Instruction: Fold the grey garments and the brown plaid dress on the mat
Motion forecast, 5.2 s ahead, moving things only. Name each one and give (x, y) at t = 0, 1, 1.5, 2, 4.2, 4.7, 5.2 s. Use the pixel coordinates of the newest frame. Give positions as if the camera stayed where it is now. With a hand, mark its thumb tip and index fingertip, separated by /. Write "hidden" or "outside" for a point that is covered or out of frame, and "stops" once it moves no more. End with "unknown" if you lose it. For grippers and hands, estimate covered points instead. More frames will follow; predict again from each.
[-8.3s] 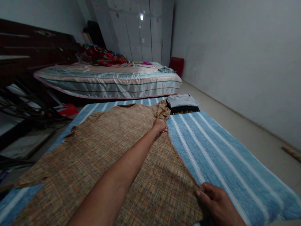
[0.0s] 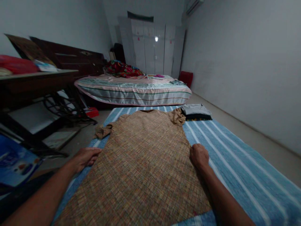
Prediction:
brown plaid dress: (143, 157) (146, 163) (141, 161) (143, 158) (147, 158) (147, 158) (144, 158)
left hand: (104, 150)/(100, 153) (89, 180)/(83, 185) (88, 179)/(82, 185) (89, 175)/(82, 185) unknown
right hand: (191, 148)/(193, 151) (195, 157)/(195, 160) (188, 148)/(187, 149) (178, 142)/(178, 142) stops

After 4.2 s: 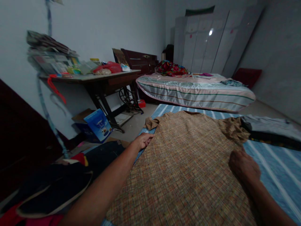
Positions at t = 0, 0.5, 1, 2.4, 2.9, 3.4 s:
brown plaid dress: (186, 160) (188, 161) (186, 159) (180, 145) (180, 146) (185, 150)
right hand: (233, 157)/(232, 159) (233, 156)/(232, 158) (233, 156)/(233, 159) (233, 150)/(230, 149) (229, 143)/(225, 142) (251, 162)/(247, 164)

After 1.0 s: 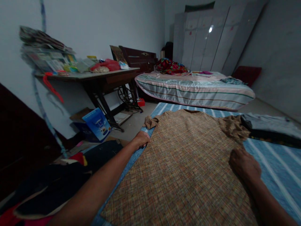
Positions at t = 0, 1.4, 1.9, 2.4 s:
brown plaid dress: (186, 158) (181, 144) (180, 144) (185, 149)
right hand: (234, 154)/(233, 158) (233, 149)/(230, 148) (229, 141)/(226, 140) (251, 161)/(247, 162)

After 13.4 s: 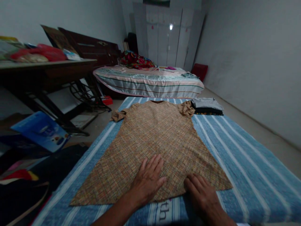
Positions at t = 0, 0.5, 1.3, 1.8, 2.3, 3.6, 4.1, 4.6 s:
left hand: (165, 178)/(164, 161) (165, 177)/(164, 161) (165, 181)/(164, 162) (166, 187)/(164, 163) (164, 185)/(163, 162) (170, 153)/(167, 139) (169, 158)/(165, 142) (170, 159)/(166, 142)
right hand: (193, 187)/(184, 182) (209, 188)/(197, 180) (222, 187)/(211, 178) (226, 192)/(211, 181) (225, 194)/(210, 185) (182, 152)/(183, 142) (189, 154)/(188, 145) (162, 125)/(163, 125)

